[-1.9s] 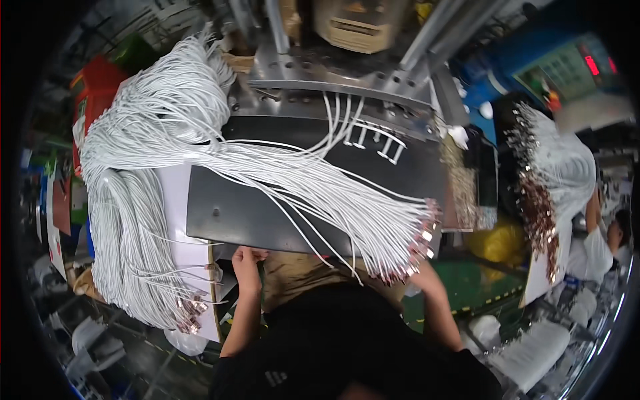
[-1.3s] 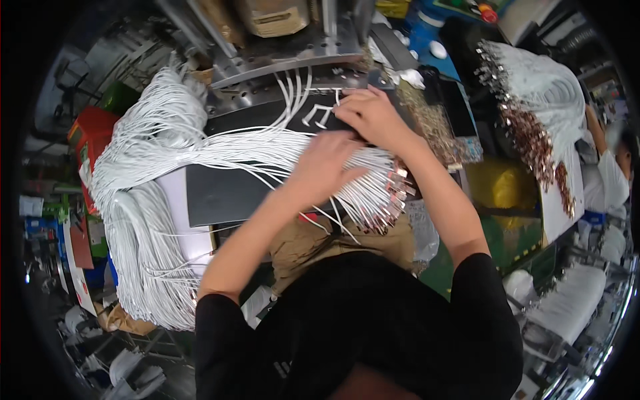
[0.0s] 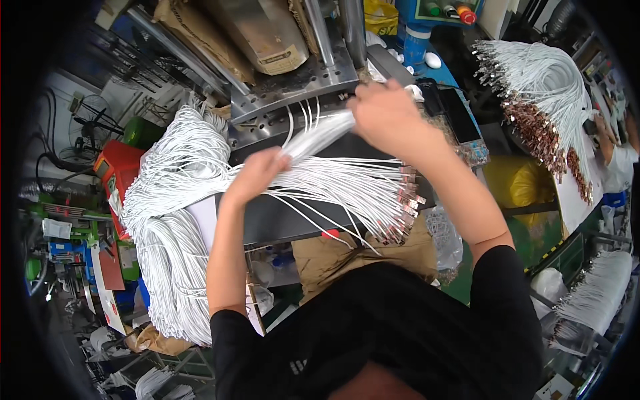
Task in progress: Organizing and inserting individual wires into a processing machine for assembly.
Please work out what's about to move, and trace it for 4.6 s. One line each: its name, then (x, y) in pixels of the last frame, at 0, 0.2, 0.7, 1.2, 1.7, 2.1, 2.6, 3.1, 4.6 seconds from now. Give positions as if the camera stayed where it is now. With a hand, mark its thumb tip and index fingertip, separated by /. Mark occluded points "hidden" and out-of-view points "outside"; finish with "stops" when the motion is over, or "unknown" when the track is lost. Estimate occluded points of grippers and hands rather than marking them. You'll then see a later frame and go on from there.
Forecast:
second bunch of white cables: (320, 135) (304, 143) (335, 141) (350, 170) (324, 153) (337, 153) (343, 157) stops
metal connector jig bar: hidden hidden (338, 119) (338, 119) (338, 119) (354, 121) (350, 113) (350, 117) (360, 121)
left hand: (284, 157)/(283, 154) (280, 149)/(277, 153) (306, 150)/(300, 162) (351, 176)/(358, 188) (324, 119)/(333, 123) (344, 129)/(348, 136) (358, 137)/(359, 141) (361, 137)/(362, 142) (339, 131)/(341, 140)
right hand: (352, 133)/(342, 102) (337, 150)/(329, 138) (384, 127)/(380, 119) (358, 135)/(354, 127) (362, 151)/(360, 147) (361, 129)/(358, 119) (366, 115)/(358, 118) (363, 124)/(357, 120) (364, 137)/(365, 127)

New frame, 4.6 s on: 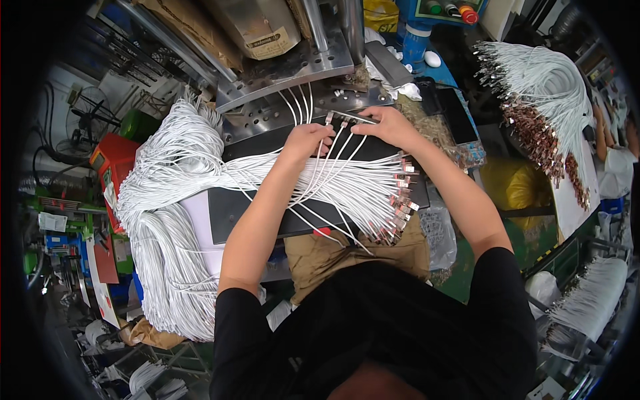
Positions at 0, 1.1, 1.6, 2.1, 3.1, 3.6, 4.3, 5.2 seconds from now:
first bunch of white cables: (301, 106) (289, 97) (171, 164) hidden hidden hidden hidden hidden
second bunch of white cables: (335, 150) (339, 162) (339, 162) (330, 152) (303, 128) (305, 123) (300, 120) (300, 120)
metal connector jig bar: (352, 117) (336, 130) (336, 130) (326, 129) hidden hidden hidden hidden
metal connector jig bar: hidden hidden (304, 95) (335, 110) stops
white plastic runner: hidden hidden (307, 103) (328, 128) stops
left hand: (330, 127)/(333, 135) (294, 101)/(307, 110) (153, 160)/(157, 172) (341, 171)/(335, 171) (286, 102)/(279, 88) (285, 101)/(277, 90) (260, 244)/(267, 247) (277, 245)/(298, 250)
right hand: (357, 133)/(359, 123) (314, 51)/(317, 47) (319, 86)/(323, 75) (355, 132)/(356, 124) (298, 96)/(292, 82) (308, 99)/(308, 85) (391, 229)/(400, 213) (426, 216)/(424, 222)

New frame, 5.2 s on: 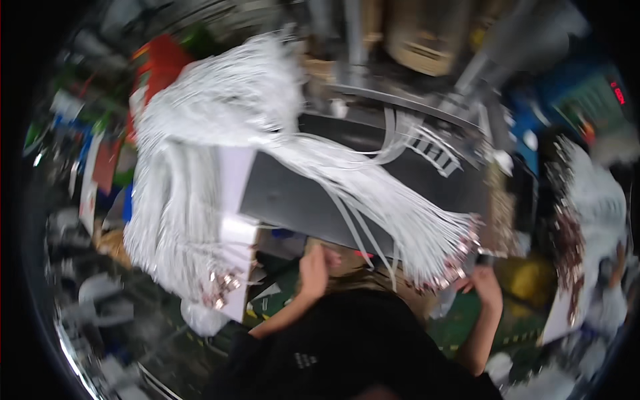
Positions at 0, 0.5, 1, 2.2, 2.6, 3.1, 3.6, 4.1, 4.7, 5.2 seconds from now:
third bunch of white cables: hidden hidden hidden (442, 152) (437, 221) (432, 163) (435, 179) (440, 180) (435, 182) (437, 185)
metal connector jig bar: (438, 135) (438, 135) (438, 135) (438, 135) (438, 135) (439, 127) (441, 131) (440, 129) (441, 143) (451, 151)
white plastic runner: (434, 151) (452, 177) hidden hidden hidden hidden hidden hidden hidden hidden
left hand: (318, 244)/(335, 257) (445, 228)/(453, 195) (376, 146)/(370, 137) (392, 146)/(380, 147) (448, 207)/(443, 224) (452, 151)/(451, 159) (455, 168)/(452, 173) (457, 167)/(453, 173) (456, 175)/(448, 179) (449, 166)/(443, 170)
right hand: (467, 273)/(460, 277) (471, 195)/(464, 190) (439, 280)/(439, 285) (474, 182)/(478, 170) (464, 200)/(462, 192) (475, 157)/(476, 142) (475, 156)/(463, 155) (470, 158)/(463, 151) (461, 166)/(458, 155) (461, 174)/(460, 160)

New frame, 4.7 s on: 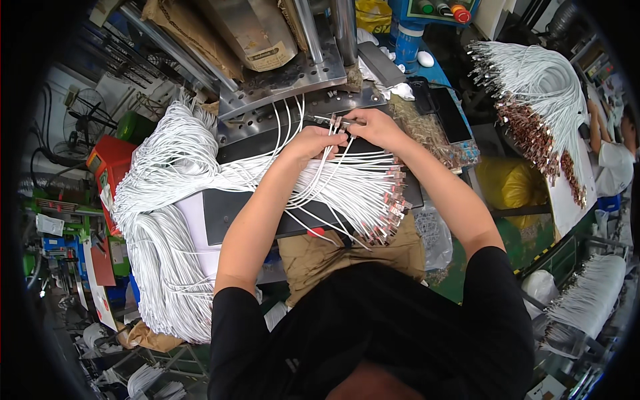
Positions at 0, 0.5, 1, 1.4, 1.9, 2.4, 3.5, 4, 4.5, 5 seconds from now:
second bunch of white cables: (289, 120) (289, 120) (289, 120) (289, 120) (294, 123) (281, 94) hidden hidden hidden hidden
third bunch of white cables: (331, 153) (334, 154) (330, 153) (331, 158) (332, 160) (332, 160) (301, 113) (297, 129) (303, 126) (301, 121)
left hand: (345, 137)/(342, 145) (336, 134)/(336, 139) (325, 137)/(327, 145) (326, 139)/(328, 147) (279, 93)/(287, 100) (269, 115)/(282, 122) (315, 142)/(308, 144) (279, 101)/(276, 95) (282, 98)/(274, 83) (277, 242)/(287, 250)
right hand: (349, 128)/(348, 121) (349, 135)/(350, 124) (348, 134)/(348, 123) (350, 137)/(348, 130) (322, 90)/(323, 80) (302, 62)/(300, 57) (318, 67)/(320, 62) (287, 92)/(289, 78) (299, 97)/(300, 85) (410, 217)/(411, 220)

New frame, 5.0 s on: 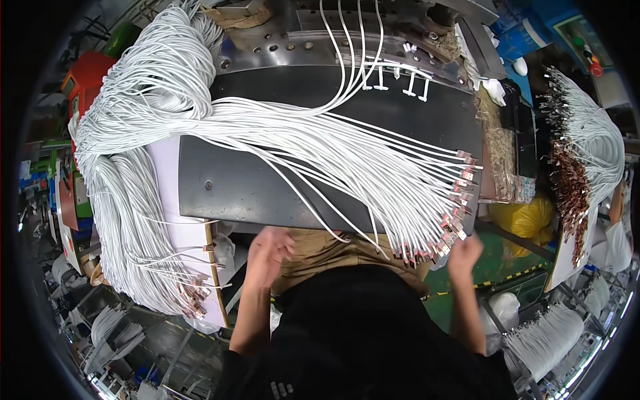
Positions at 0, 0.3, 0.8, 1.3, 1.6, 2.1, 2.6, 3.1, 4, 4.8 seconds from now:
fourth bunch of white cables: hidden hidden hidden hidden hidden hidden (456, 143) (363, 77) (397, 94) (397, 120)
white plastic runner: (397, 79) (397, 79) (397, 79) (397, 79) (407, 93) hidden hidden hidden hidden hidden
left hand: (278, 231)/(291, 243) (254, 206)/(263, 211) (252, 210)/(259, 211) (347, 269)/(346, 252) (435, 200)/(450, 153) (370, 98)/(348, 92) (449, 140)/(414, 122) (295, 65)/(290, 68) (367, 89)/(349, 85) (434, 100)/(439, 106)
right hand: (456, 233)/(453, 233) (430, 231)/(444, 212) (427, 242)/(443, 212) (520, 198)/(496, 204) (473, 133)/(461, 117) (442, 223)/(442, 226) (484, 173)/(514, 131) (415, 122)/(417, 94) (445, 116)/(444, 103) (465, 110)/(460, 106)

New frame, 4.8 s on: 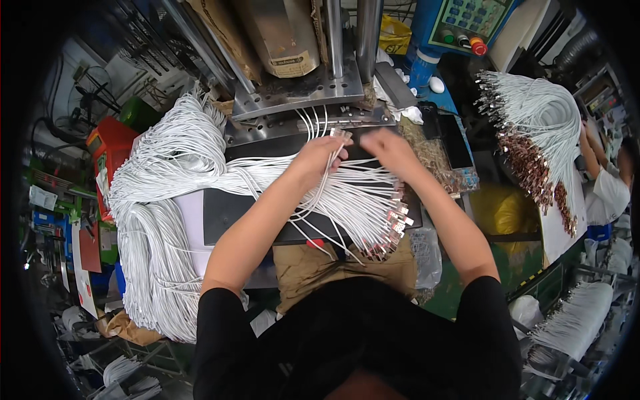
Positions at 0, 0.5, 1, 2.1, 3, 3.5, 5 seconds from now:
third bunch of white cables: (314, 123) (314, 123) (314, 123) (314, 123) (311, 115) (305, 145) hidden
fourth bunch of white cables: (330, 160) (331, 166) (341, 163) (340, 162) (340, 172) (340, 172) (311, 140)
metal connector jig bar: (350, 124) (338, 127) (347, 127) (358, 128) (343, 141) (343, 141) hidden
white plastic runner: hidden hidden hidden hidden hidden (306, 97) (330, 135)
left hand: (345, 143)/(352, 146) (340, 144)/(344, 147) (358, 147)/(357, 153) (334, 137)/(338, 143) (321, 106)/(307, 112) (308, 120)/(304, 123) (313, 111)/(306, 117)
right hand: (364, 142)/(367, 141) (357, 142)/(353, 125) (361, 132)/(357, 132) (361, 141)/(363, 137) (335, 104)/(340, 93) (312, 72)/(316, 66) (318, 71)/(318, 74)

